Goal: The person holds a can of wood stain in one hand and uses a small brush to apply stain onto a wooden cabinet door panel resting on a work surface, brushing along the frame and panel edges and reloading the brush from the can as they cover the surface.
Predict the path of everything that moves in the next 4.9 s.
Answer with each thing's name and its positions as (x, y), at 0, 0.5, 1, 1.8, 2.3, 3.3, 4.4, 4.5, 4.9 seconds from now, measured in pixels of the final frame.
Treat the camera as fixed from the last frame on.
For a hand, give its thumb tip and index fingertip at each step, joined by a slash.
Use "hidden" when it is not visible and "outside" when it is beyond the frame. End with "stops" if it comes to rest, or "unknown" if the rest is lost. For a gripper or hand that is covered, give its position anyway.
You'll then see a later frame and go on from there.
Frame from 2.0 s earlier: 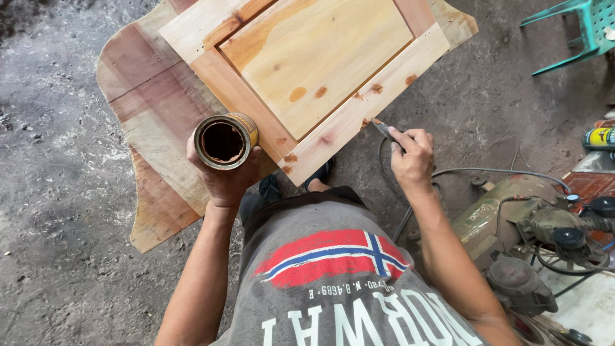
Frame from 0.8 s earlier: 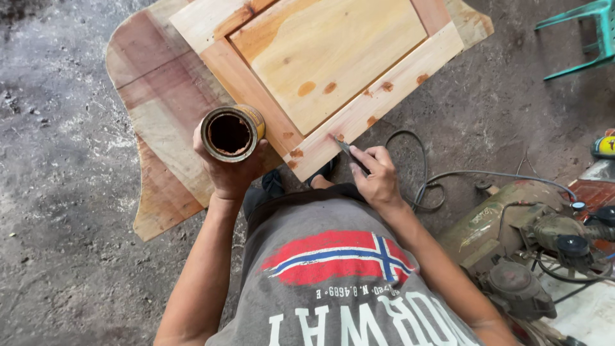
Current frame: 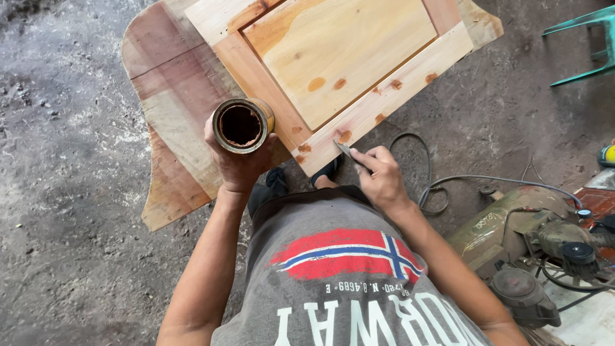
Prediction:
open yellow tin can: (243, 125) (244, 124) (242, 124) (242, 127) (244, 126) (254, 147) (194, 64) stops
small dark-handled knife: (352, 156) (354, 142) (364, 157) (360, 168) (361, 149) (274, 151) (339, 7) (333, 13) (329, 14)
left hand: (279, 136)/(219, 114) (276, 134)/(219, 113) (274, 134)/(219, 115) (275, 138)/(220, 117) (278, 137)/(220, 115) (269, 157)/(234, 130) (232, 71)/(169, 70) stops
right hand: (357, 165)/(352, 149) (358, 155)/(355, 138) (364, 159)/(362, 152) (363, 176)/(357, 160) (365, 161)/(358, 144) (287, 153)/(285, 147) (347, 12)/(330, 3) (347, 17)/(329, 9) (341, 17)/(325, 14)

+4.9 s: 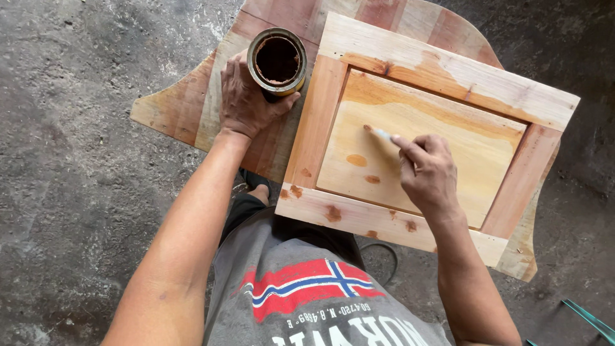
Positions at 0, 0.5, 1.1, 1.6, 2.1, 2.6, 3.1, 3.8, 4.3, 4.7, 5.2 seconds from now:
open yellow tin can: (277, 64) (280, 64) (285, 63) (285, 63) (286, 63) (287, 62) (287, 62) (281, 58) (279, 60) (292, 56) (290, 58)
small dark-handled knife: (396, 141) (385, 136) (366, 112) (361, 86) (358, 87) (367, 66) (367, 67) hidden hidden (355, 35) (381, 64)
right hand: (401, 153)/(393, 139) (389, 146)/(379, 133) (375, 124)/(363, 114) (369, 98)/(358, 83) (366, 99)/(357, 87) (378, 81)/(367, 63) (381, 82)/(365, 64) (291, 58)/(293, 50) (289, 49)/(298, 48) (369, 28)/(371, 42) (390, 76)/(384, 64)

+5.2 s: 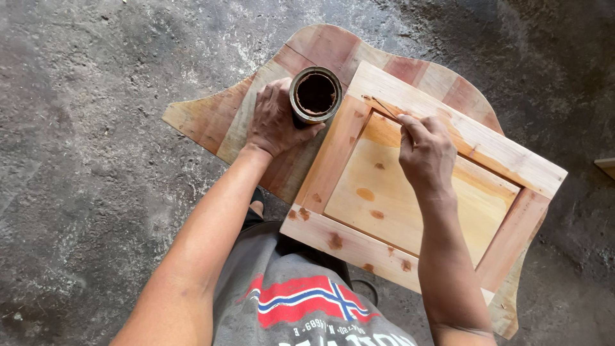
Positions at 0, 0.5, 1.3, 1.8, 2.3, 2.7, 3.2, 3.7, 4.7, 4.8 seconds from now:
small dark-handled knife: (398, 117) (398, 120) (385, 116) (389, 116) (380, 114) (377, 119) (376, 116) (386, 114) (371, 170) (378, 211)
right hand: (404, 129)/(400, 118) (401, 132)/(398, 116) (393, 126)/(386, 115) (396, 127)/(389, 111) (388, 127)/(381, 112) (383, 127)/(377, 114) (384, 125)/(377, 113) (393, 124)/(388, 112) (375, 178)/(373, 168) (384, 220)/(384, 210)

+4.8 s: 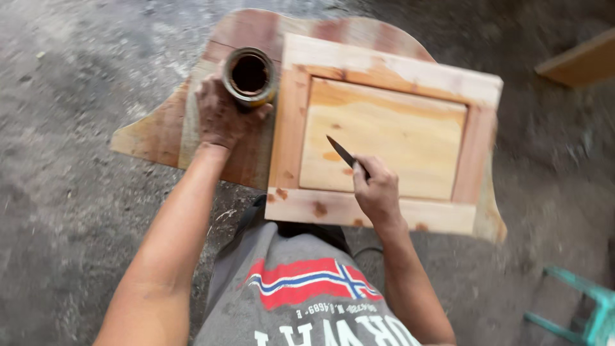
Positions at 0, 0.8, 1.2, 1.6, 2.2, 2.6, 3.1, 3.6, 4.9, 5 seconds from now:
open yellow tin can: (250, 78) (258, 140) (393, 247) (462, 255) (503, 229) (568, 213) (572, 187) (545, 150) (496, 220) (489, 222)
small dark-handled knife: (350, 160) (433, 284) (489, 270) (542, 252) (543, 224) (581, 208) outside hidden (469, 145) (465, 157)
left hand: (269, 108)/(225, 68) (283, 155)/(247, 126) (399, 250)/(392, 232) (461, 260)/(464, 242) (493, 235)/(514, 217) (557, 223)/(582, 201) (566, 193)/(570, 181) (544, 158)/(541, 140) (503, 203)/(483, 238) (499, 206)/(476, 241)
right hand: (358, 166)/(355, 157) (435, 297)/(438, 283) (495, 285)/(493, 268) (544, 263)/(544, 254) (558, 237)/(548, 219) (594, 218)/(585, 205) outside (579, 140)/(573, 134) (481, 128)/(470, 141) (472, 141)/(463, 154)

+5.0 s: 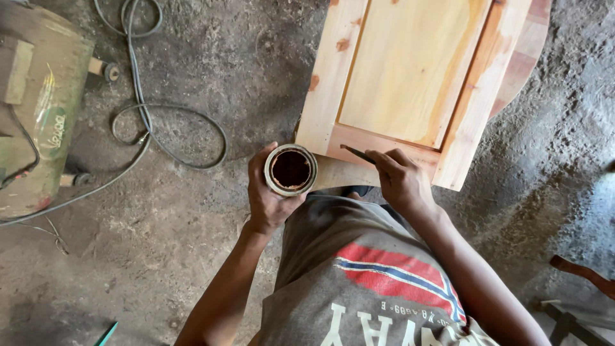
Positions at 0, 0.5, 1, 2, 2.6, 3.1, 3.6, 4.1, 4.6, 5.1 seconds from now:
open yellow tin can: (290, 170) (302, 179) stops
small dark-handled knife: (365, 157) (351, 142) (351, 148) (349, 146) (349, 143) (346, 146) (351, 141) (349, 141) (345, 137) (348, 143)
left hand: (306, 186)/(271, 149) (315, 195)/(286, 157) (317, 196)/(288, 154) (316, 196)/(286, 154) stops
right hand: (382, 165)/(370, 152) (364, 152)/(349, 138) (359, 158)/(349, 146) (360, 154)/(349, 143) (356, 152)/(345, 141) (354, 154)/(344, 144) (361, 153)/(350, 142) (358, 151)/(347, 141) (353, 147)/(344, 138) (360, 154)/(350, 142)

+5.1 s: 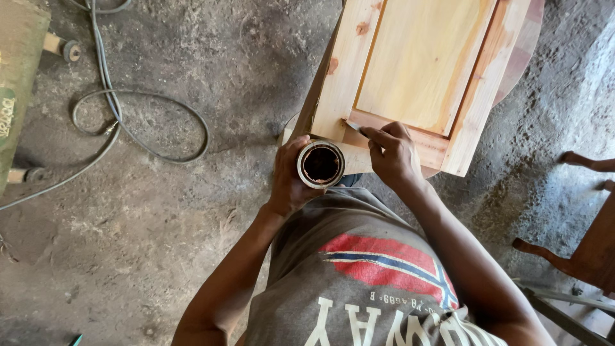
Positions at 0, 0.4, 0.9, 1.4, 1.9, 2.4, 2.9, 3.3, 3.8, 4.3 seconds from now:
small dark-handled knife: (363, 131) (364, 138) (370, 129) (364, 136) (362, 136) (360, 141) (363, 141) (365, 135) (383, 138) (395, 140)
right hand: (375, 142)/(365, 129) (376, 148)/(365, 136) (378, 139)/(368, 127) (376, 145)/(366, 133) (372, 146)/(363, 132) (371, 149)/(360, 138) (374, 148)/(363, 137) (376, 147)/(366, 135) (392, 147)/(384, 137) (401, 152)/(396, 139)

